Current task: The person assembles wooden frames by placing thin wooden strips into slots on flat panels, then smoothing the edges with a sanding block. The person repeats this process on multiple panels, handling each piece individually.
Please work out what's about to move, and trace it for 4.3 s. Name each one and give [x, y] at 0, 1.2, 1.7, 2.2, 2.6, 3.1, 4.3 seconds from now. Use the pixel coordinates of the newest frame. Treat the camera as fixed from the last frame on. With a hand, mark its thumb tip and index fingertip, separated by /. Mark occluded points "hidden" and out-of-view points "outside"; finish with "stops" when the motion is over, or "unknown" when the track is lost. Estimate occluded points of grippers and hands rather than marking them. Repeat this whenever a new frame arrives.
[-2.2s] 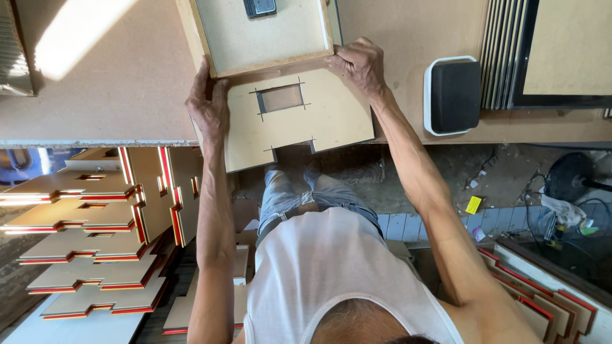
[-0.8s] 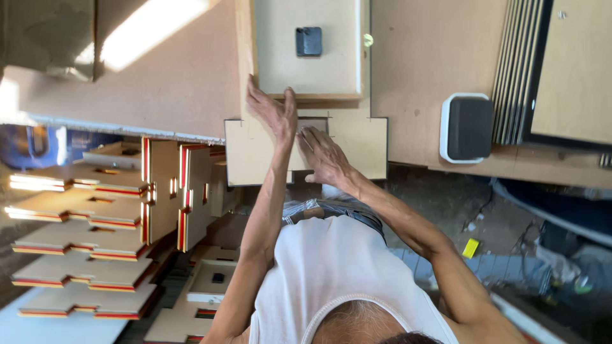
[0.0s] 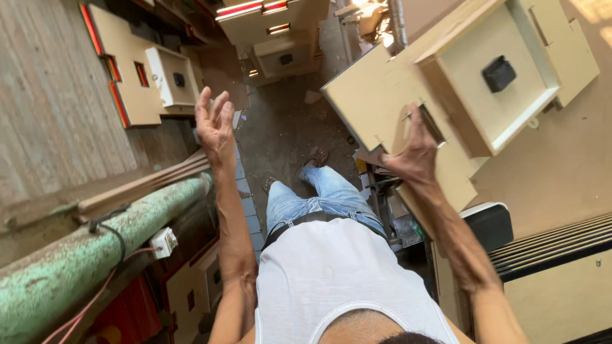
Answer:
wooden wall clock panel with red-gold frame: [473, 86] [248, 108] [261, 82] [274, 57] [258, 39] [246, 45] hidden
wooden wall clock panel with red-gold frame: [148, 75] [148, 75] [148, 75] [148, 75] [148, 75] [125, 66] [282, 93]
left hand: [229, 106]/[208, 90] [195, 237]/[196, 232] [270, 236]/[270, 240] [272, 233]/[271, 237] [223, 191]/[221, 190] [222, 226]/[221, 227] [102, 31]/[144, 34]
right hand: [383, 149]/[417, 102] [266, 118]/[255, 112] [269, 92]/[265, 90] [277, 69]/[272, 64] [234, 53]/[228, 43] [86, 67]/[104, 76] [392, 176]/[390, 176]

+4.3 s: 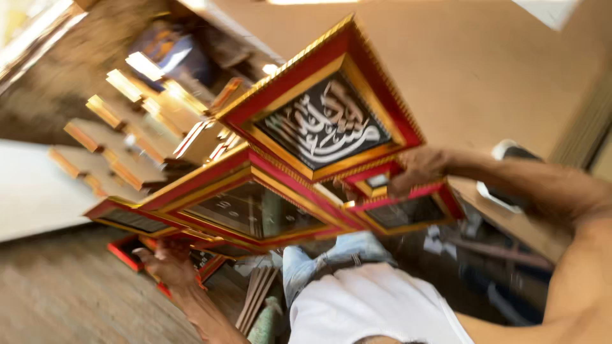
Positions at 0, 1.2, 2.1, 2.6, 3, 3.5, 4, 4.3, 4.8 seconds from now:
wooden wall clock panel with red-gold frame: [277, 191] [403, 52] [411, 52] stops
brown paper tape strip: hidden hidden hidden hidden hidden hidden [432, 91] [464, 137] [476, 160]
left hand: [135, 250]/[161, 229] [229, 1]/outside [362, 68]/[364, 57] [349, 61]/[347, 48] outside outside [411, 94]/[415, 86] [444, 142]/[452, 132] [474, 166]/[471, 163]
right hand: [403, 185]/[401, 185] [572, 192]/[550, 174] [556, 198]/[605, 202] [494, 136]/[500, 127] [434, 114]/[440, 99] [422, 120]/[431, 108] [418, 101]/[436, 94] [448, 147]/[464, 141] [474, 197]/[482, 201]

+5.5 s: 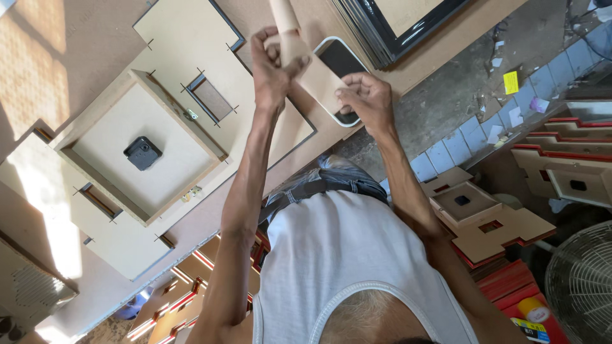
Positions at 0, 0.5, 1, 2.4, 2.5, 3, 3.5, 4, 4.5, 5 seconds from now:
brown paper tape strip: [308, 65] [325, 59] [324, 52] [327, 42] [327, 47] [329, 53] [330, 54] [360, 79] [376, 112] [384, 124]
left hand: [306, 58]/[276, 31] [365, 142]/[365, 87] [357, 131]/[363, 83] [358, 121]/[359, 60] [358, 121]/[359, 60] [359, 128]/[359, 67] [362, 131]/[365, 68] [365, 126]/[366, 68] [365, 126]/[366, 85] [370, 122]/[360, 68]
right hand: [341, 93]/[343, 83] [368, 94]/[380, 83] [385, 107]/[391, 96] [358, 89]/[375, 66] [358, 90]/[373, 69] [359, 97]/[374, 81] [366, 92]/[375, 93] [388, 121]/[392, 122] [412, 153]/[416, 155] [422, 157]/[424, 160]

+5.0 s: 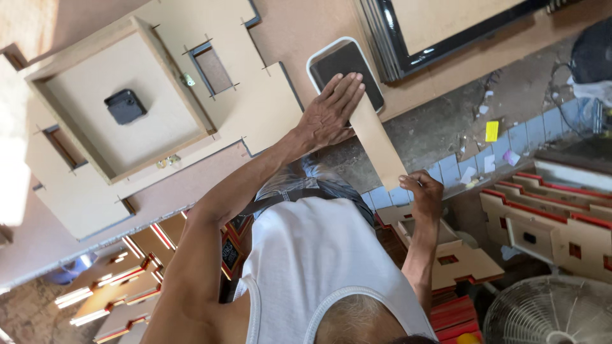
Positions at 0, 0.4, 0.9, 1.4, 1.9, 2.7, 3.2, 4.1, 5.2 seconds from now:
brown paper tape strip: [375, 139] [391, 121] [269, 198] [204, 144] [203, 146] [198, 146] [202, 145] [199, 148] [202, 144]
left hand: [363, 134]/[364, 80] [375, 137]/[365, 70] [259, 202]/[257, 191] [161, 165]/[155, 166] [160, 171]/[151, 172] [150, 165]/[139, 166] [151, 162]/[143, 165] [151, 166]/[127, 163] [186, 146]/[164, 132]
right hand: [403, 178]/[404, 182] [428, 159]/[432, 158] [291, 202]/[293, 199] [253, 120]/[257, 118] [255, 118]/[258, 115] [245, 117]/[251, 116] [250, 113]/[254, 113] [253, 117]/[256, 100] [215, 133]/[213, 113]

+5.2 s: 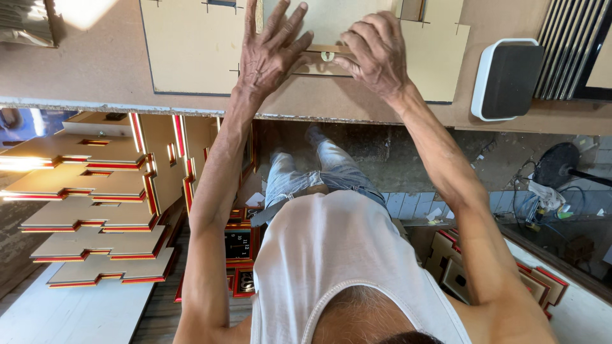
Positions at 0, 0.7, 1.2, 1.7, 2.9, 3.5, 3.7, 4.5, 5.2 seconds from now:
left hand: [303, 58]/[298, 29] [285, 54]/[286, 37] [319, 54]/[316, 37] [292, 43]/[295, 31] [293, 52]/[281, 3] [292, 87]/[285, 59] [282, 87]/[267, 58] [327, 102]/[326, 69] [354, 61]/[355, 44]
right hand: [343, 61]/[356, 40] [354, 59]/[360, 50] [328, 56]/[342, 44] [339, 47]/[347, 40] [352, 47]/[354, 40] [312, 101]/[308, 71] [338, 98]/[339, 69] [346, 97]/[345, 75] [367, 77]/[367, 61]

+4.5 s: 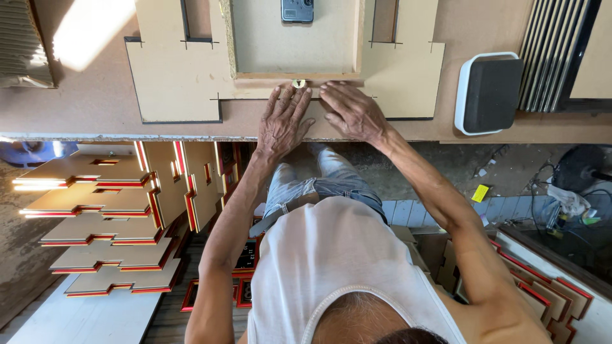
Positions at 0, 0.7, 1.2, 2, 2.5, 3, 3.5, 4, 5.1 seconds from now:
wooden wall clock panel with red-gold frame: [295, 27] [295, 27] [295, 27] [295, 27] [295, 27] [295, 27] [295, 27] [295, 27] outside
brown paper tape strip: [297, 84] [293, 88] [294, 82] [294, 82] [294, 82] [294, 82] [294, 82] [294, 82] [240, 43]
left hand: [313, 120]/[308, 89] [335, 81]/[334, 65] [346, 66]/[331, 49] [243, 87]/[215, 64] [246, 75]/[229, 56] [261, 95]/[249, 78] [300, 112]/[301, 88] [240, 83]/[231, 63] outside
right hand: [330, 115]/[327, 95] [351, 94]/[348, 79] [372, 96]/[379, 80] [331, 101]/[356, 64] [339, 75]/[365, 51] [347, 89]/[353, 76] [308, 107]/[307, 89] [378, 91]/[389, 71] [340, 130]/[352, 105]

